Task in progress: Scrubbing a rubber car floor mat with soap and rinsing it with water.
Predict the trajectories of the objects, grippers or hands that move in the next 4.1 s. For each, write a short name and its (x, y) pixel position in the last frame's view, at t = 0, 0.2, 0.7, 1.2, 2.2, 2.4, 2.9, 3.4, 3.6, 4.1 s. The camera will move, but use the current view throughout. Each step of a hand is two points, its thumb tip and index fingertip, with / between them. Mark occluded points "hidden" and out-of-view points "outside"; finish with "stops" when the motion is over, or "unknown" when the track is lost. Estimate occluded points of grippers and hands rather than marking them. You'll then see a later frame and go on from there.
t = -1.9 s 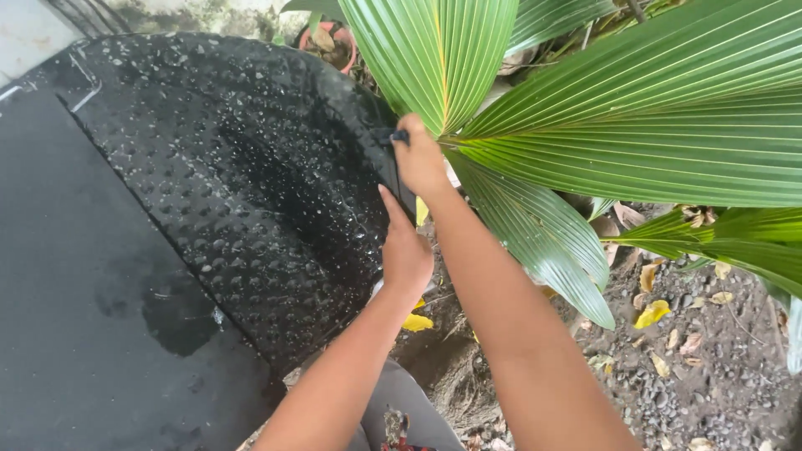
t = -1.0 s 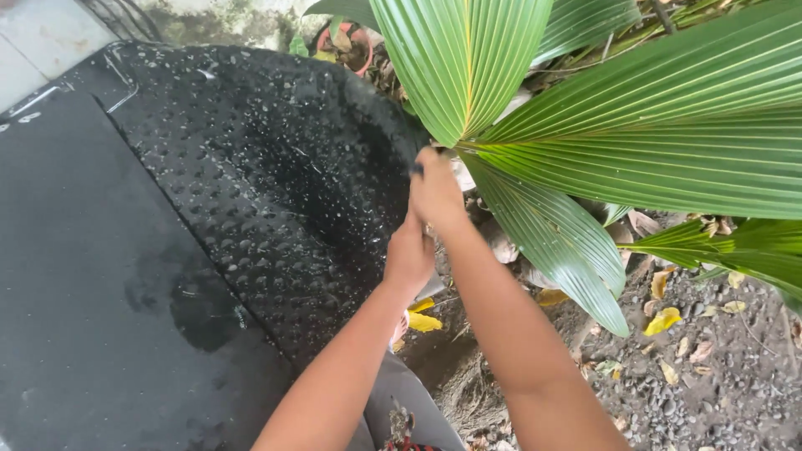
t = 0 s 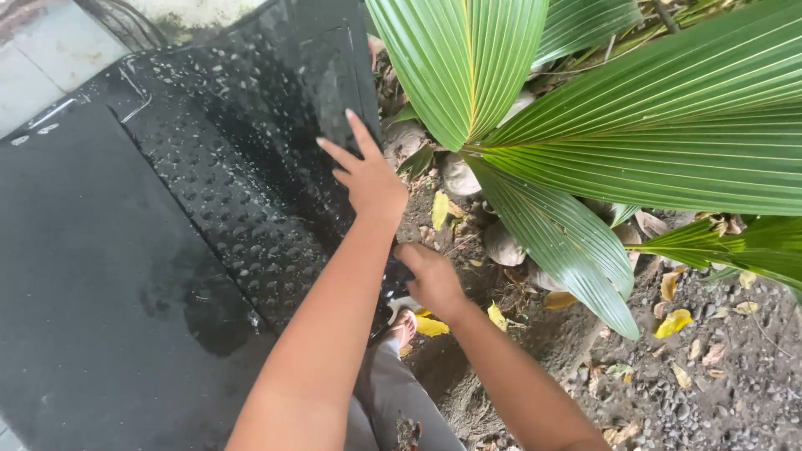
black rubber car floor mat: (207, 232) (207, 228) (206, 233) (202, 232) (204, 235) (207, 246) (209, 234) (213, 248) (211, 252) (216, 254)
dark blue scrubbing cloth: (401, 257) (408, 255) (349, 84) hidden hidden hidden hidden hidden hidden (367, 115)
left hand: (392, 186)/(352, 117) (373, 194)/(358, 132) (397, 202)/(399, 151) (398, 197)/(401, 194) (401, 197)/(396, 154) (401, 193)/(398, 164) (403, 191)/(402, 169) (401, 195)/(404, 155) (392, 200)/(390, 158) (389, 180)/(358, 141)
right hand: (413, 276)/(398, 254) (412, 271)/(403, 252) (377, 93)/(353, 81) (341, 118)/(342, 119) (377, 119)/(369, 118) (371, 120)/(366, 122) (357, 129)/(361, 138) (352, 56)/(355, 63) (346, 89)/(351, 96) (367, 133)/(384, 114)

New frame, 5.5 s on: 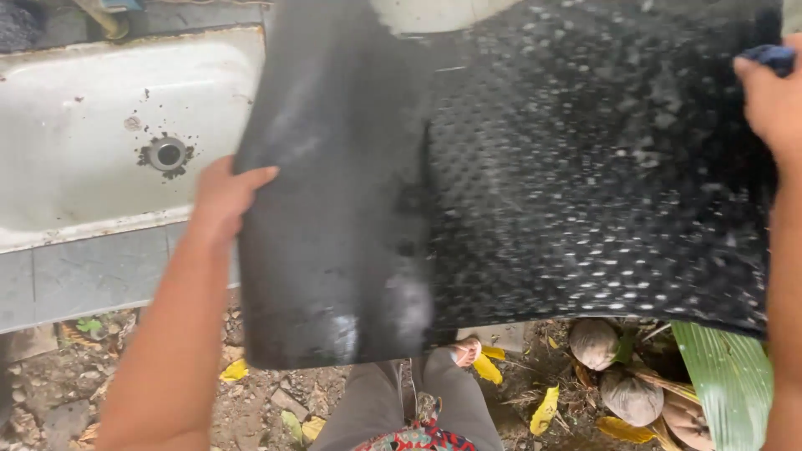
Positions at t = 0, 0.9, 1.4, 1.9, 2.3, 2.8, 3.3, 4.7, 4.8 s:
black rubber car floor mat: (501, 175) (312, 193) (296, 173) stops
dark blue scrubbing cloth: hidden (458, 164) (497, 102) (474, 75) (432, 49) (410, 46) (372, 67) (452, 15) (438, 16)
left hand: (275, 172)/(266, 163) (235, 200)/(201, 157) (343, 179)/(311, 145) (345, 185)/(311, 150) (345, 187)/(310, 152) (346, 199)/(312, 157) stops

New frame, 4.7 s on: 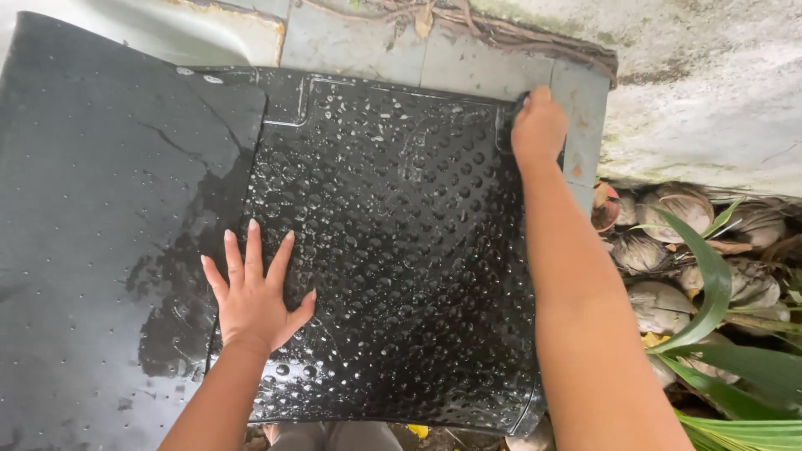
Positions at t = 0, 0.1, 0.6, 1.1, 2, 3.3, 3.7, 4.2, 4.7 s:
black rubber car floor mat: (263, 244) (261, 243) (263, 243) (266, 243) (263, 264) (264, 272) (265, 274) (260, 294) (257, 288)
dark blue scrubbing cloth: (521, 105) (505, 100) (507, 114) (506, 185) (504, 324) (552, 330) (573, 297) hidden hidden
left hand: (314, 295)/(289, 234) (314, 296)/(291, 234) (311, 296)/(289, 234) (311, 295)/(288, 235) (282, 291)/(279, 255) (14, 285)/outside (21, 301)/outside (170, 371)/(132, 342) (262, 380)/(238, 341)
right hand: (523, 99)/(527, 107) (511, 105)/(517, 111) (505, 117)/(510, 124) (468, 163)/(474, 163) (497, 315)/(501, 325) (544, 327)/(550, 339) (562, 298)/(580, 305) (358, 375)/(355, 340) (480, 377)/(495, 358)

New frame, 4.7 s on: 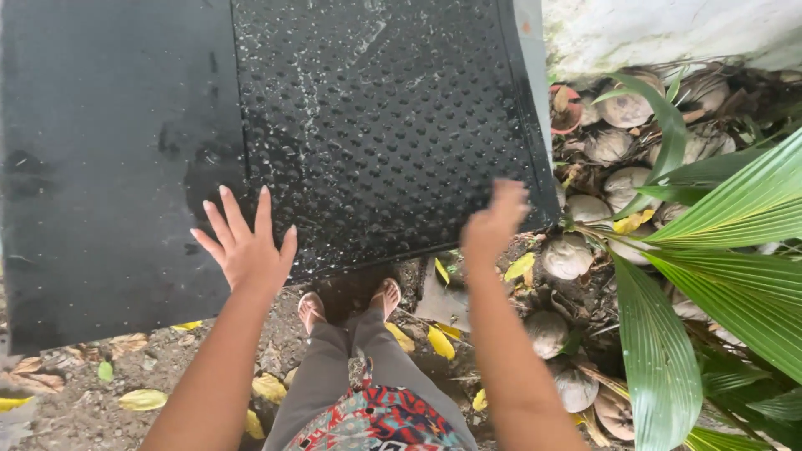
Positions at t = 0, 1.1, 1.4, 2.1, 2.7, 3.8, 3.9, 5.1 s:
dark blue scrubbing cloth: hidden hidden hidden (499, 101) (503, 64) hidden hidden (541, 206)
left hand: (292, 230)/(262, 192) (291, 233)/(258, 195) (314, 253)/(262, 194) (311, 258)/(262, 196) (312, 259)/(262, 197) (268, 290)/(286, 227) (266, 288)/(286, 231) (272, 294)/(285, 230)
right hand: (487, 215)/(495, 186) (550, 206)/(570, 163) (519, 141)/(530, 94) (502, 124)/(510, 130) (505, 70)/(511, 69) (471, 242)/(474, 249) (467, 238)/(471, 243) (542, 212)/(548, 204)

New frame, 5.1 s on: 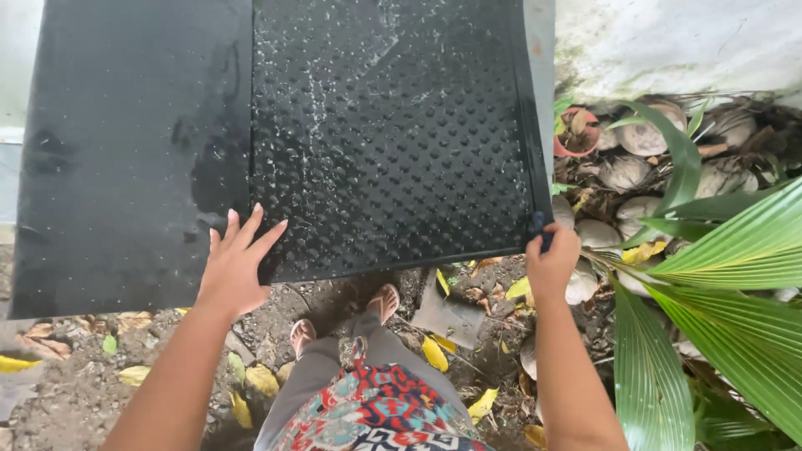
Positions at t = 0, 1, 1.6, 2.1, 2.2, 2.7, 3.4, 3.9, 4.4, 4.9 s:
black rubber car floor mat: (276, 132) (296, 175) (293, 164) (302, 150) (298, 149) (306, 136) (200, 150) (232, 149) (205, 151) (170, 136)
dark blue scrubbing cloth: (540, 229) hidden hidden (499, 86) (468, 99) (282, 178) (329, 116) (320, 53) (133, 1) (85, 10)
left hand: (264, 288)/(284, 228) (295, 315)/(291, 262) (252, 271)/(219, 217) (169, 288)/(213, 246) (180, 303)/(211, 250) (64, 269)/(69, 243) outside outside (30, 137)/outside (30, 137)/outside
right hand: (541, 236)/(547, 228) (338, 50)/(335, 52) outside (523, 110)/(530, 105) (495, 138)/(499, 134) (332, 182)/(335, 179) (396, 124)/(402, 115) (384, 87)/(392, 80) (208, 34)/(205, 21) (168, 43)/(164, 42)

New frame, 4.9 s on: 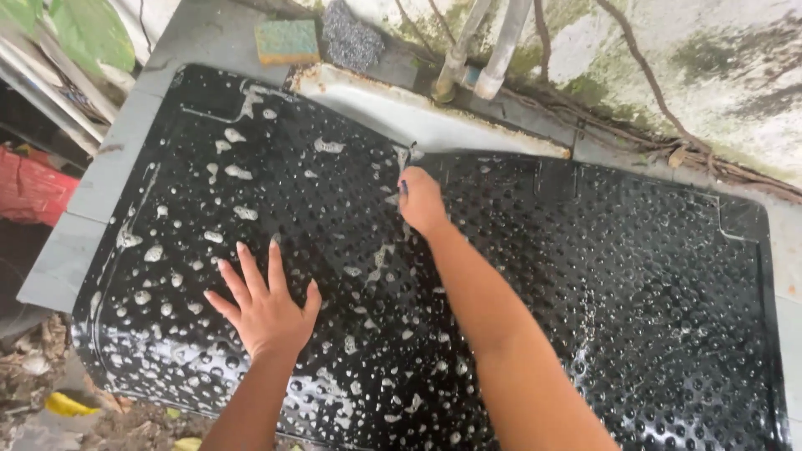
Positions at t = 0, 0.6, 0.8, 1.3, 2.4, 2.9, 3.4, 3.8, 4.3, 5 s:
black rubber car floor mat: (414, 294) (435, 292) stops
dark blue scrubbing cloth: (403, 188) hidden hidden hidden hidden (621, 258) stops
left hand: (309, 288)/(271, 246) (422, 113)/(431, 108) (421, 89)/(444, 87) (446, 79)/(468, 74) (448, 83)/(470, 80) (456, 90)/(457, 79) (451, 84)/(427, 64) (449, 97)/(436, 108) (422, 100)/(439, 125) (459, 116)/(463, 132)
right hand: (410, 189)/(407, 188) (569, 182)/(591, 178) (503, 102)/(520, 79) (446, 93)/(446, 75) (471, 88)/(471, 97) (464, 88)/(465, 67) (435, 113)/(424, 106) (428, 122)/(424, 123) (439, 130)/(435, 107) (441, 128)/(431, 124)

